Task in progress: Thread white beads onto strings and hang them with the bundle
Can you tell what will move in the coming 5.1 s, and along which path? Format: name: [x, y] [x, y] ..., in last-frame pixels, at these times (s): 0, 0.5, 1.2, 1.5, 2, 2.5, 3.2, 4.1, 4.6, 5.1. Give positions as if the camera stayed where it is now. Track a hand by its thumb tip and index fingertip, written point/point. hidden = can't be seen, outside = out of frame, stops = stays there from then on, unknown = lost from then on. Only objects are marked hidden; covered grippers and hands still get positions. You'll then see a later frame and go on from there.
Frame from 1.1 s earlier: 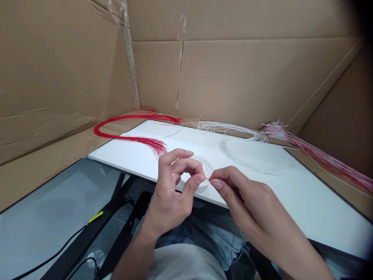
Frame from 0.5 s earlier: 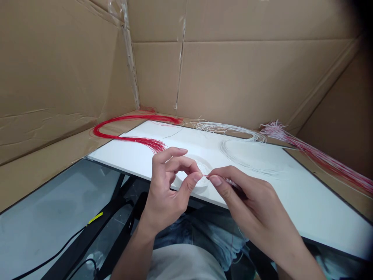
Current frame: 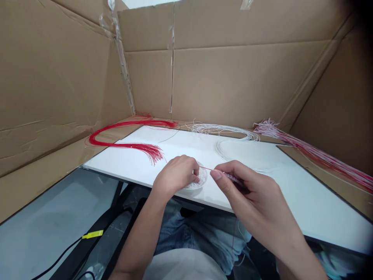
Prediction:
red and white beaded string: [227, 176] [222, 170] [218, 187] [218, 187] [219, 189] [221, 189] [221, 187] [204, 185] [208, 182] [220, 191]
left hand: [198, 177]/[195, 181] [199, 166]/[199, 167] [197, 179]/[200, 175] [195, 176]/[201, 175] [194, 174]/[203, 175] [197, 176]/[204, 176] [201, 181]/[204, 179] [208, 188]/[208, 186] [199, 183]/[197, 179] [201, 184]/[197, 183]
right hand: [211, 171]/[211, 183] [211, 165]/[206, 174] [204, 179]/[199, 190] [204, 180]/[199, 191] [206, 182]/[202, 195] [206, 182]/[203, 195] [206, 181]/[202, 193] [206, 167]/[204, 170] [208, 178]/[207, 193] [207, 181]/[203, 195]

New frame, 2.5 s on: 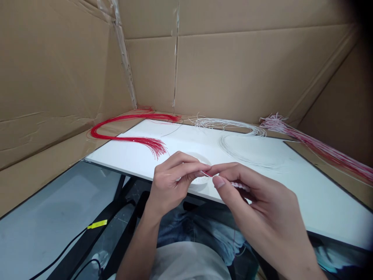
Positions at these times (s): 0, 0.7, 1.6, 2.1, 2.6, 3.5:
red and white beaded string: [232, 184] [232, 182] [213, 179] [219, 176] [232, 186] [235, 186]
left hand: [204, 170]/[213, 170] [209, 175]/[213, 173] [217, 182]/[217, 181] [208, 177]/[206, 173] [210, 178]/[206, 177] [200, 174]/[209, 172]
right hand: [215, 176]/[212, 190] [215, 175]/[211, 188] [216, 160]/[212, 163] [218, 172]/[217, 188] [217, 175]/[213, 190] [218, 176]/[214, 189]

